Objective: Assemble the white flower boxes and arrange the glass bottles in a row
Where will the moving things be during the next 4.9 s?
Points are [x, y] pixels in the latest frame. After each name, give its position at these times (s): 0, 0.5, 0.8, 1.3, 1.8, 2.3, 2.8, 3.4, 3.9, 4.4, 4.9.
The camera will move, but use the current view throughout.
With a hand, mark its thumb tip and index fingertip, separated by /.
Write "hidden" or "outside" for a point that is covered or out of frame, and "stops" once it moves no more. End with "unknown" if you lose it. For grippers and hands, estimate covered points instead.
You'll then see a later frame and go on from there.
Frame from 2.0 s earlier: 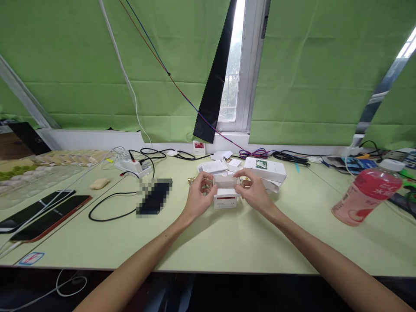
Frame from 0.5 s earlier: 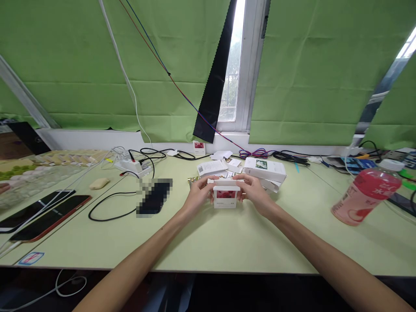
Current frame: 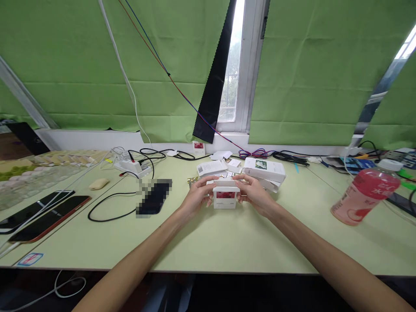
white box with red flower picture: [225, 197] [225, 196] [225, 197] [227, 196] [228, 196] [231, 198] [235, 198] [231, 196] [231, 194] stops
left hand: [220, 183]/[220, 179] [220, 182]/[220, 179] [220, 182]/[220, 178] [221, 181]/[221, 179] [219, 179]/[221, 178] [224, 189]/[227, 183] [230, 204]/[233, 192] [233, 210]/[239, 192] [235, 212]/[239, 189] [236, 209]/[238, 190] [236, 214]/[242, 191]
right hand: [233, 181]/[233, 180] [232, 180]/[232, 180] [234, 181]/[233, 180] [236, 174]/[232, 175] [240, 169]/[234, 170] [239, 169]/[237, 170] [239, 168]/[234, 169] [236, 173]/[234, 169] [239, 172]/[233, 168] [241, 179]/[235, 166] [241, 182]/[235, 167]

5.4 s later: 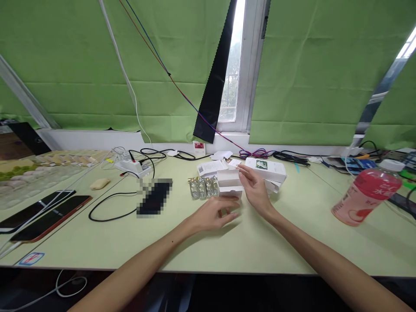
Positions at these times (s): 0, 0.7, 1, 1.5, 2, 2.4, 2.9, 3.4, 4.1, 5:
white box with red flower picture: [230, 191] [230, 191] [230, 191] [230, 191] [231, 189] [231, 187] [242, 199] [241, 204] [233, 204] [233, 204]
left hand: [238, 215]/[244, 209] [228, 207]/[219, 219] [213, 185]/[213, 197] [226, 185]/[217, 168] [227, 198]/[220, 171] [224, 198]/[224, 173] [231, 208]/[244, 190] [232, 211]/[244, 196] [209, 175]/[209, 159] [210, 177]/[209, 164]
right hand: [239, 173]/[237, 166] [233, 196]/[230, 201] [218, 214]/[219, 219] [216, 219]/[219, 224] [216, 224]/[221, 229] [216, 229]/[220, 233] [216, 236]/[222, 241] [217, 235]/[222, 240] [218, 225]/[223, 233] [218, 226]/[223, 232]

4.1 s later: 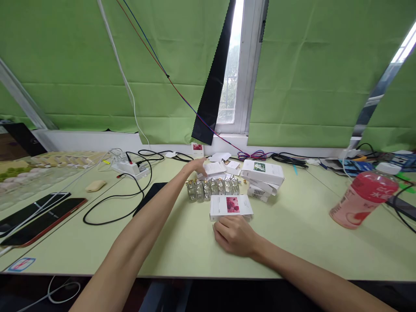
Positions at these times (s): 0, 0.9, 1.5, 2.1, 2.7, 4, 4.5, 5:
white box with green flower picture: [214, 168] [214, 169] [214, 157] [215, 169] [216, 184] [222, 187] [222, 186] [226, 189]
left hand: [207, 177]/[207, 160] [208, 179]/[207, 166] [208, 168]/[206, 152] [217, 178]/[221, 167] [209, 177]/[231, 189] [211, 184]/[221, 184] [215, 187]/[215, 174] [217, 193]/[225, 181]
right hand: [216, 228]/[221, 236] [216, 229]/[221, 236] [217, 226]/[220, 234] [225, 217]/[221, 224] [234, 207]/[238, 196] [238, 206]/[232, 189] [240, 203]/[236, 187] [241, 203]/[238, 187]

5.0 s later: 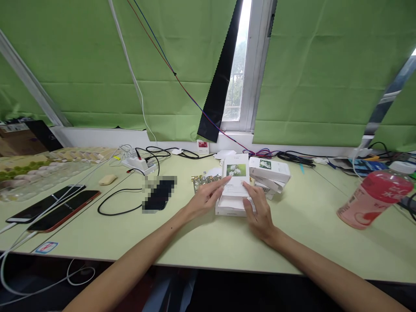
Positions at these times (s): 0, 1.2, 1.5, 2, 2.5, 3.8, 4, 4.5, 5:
left hand: [222, 189]/[230, 177] [230, 207]/[230, 178] [228, 201]/[229, 179] [227, 195]/[230, 180] [227, 194]/[229, 179] [229, 210]/[232, 176] [231, 206]/[231, 176] [230, 200]/[231, 176] [229, 197]/[231, 177]

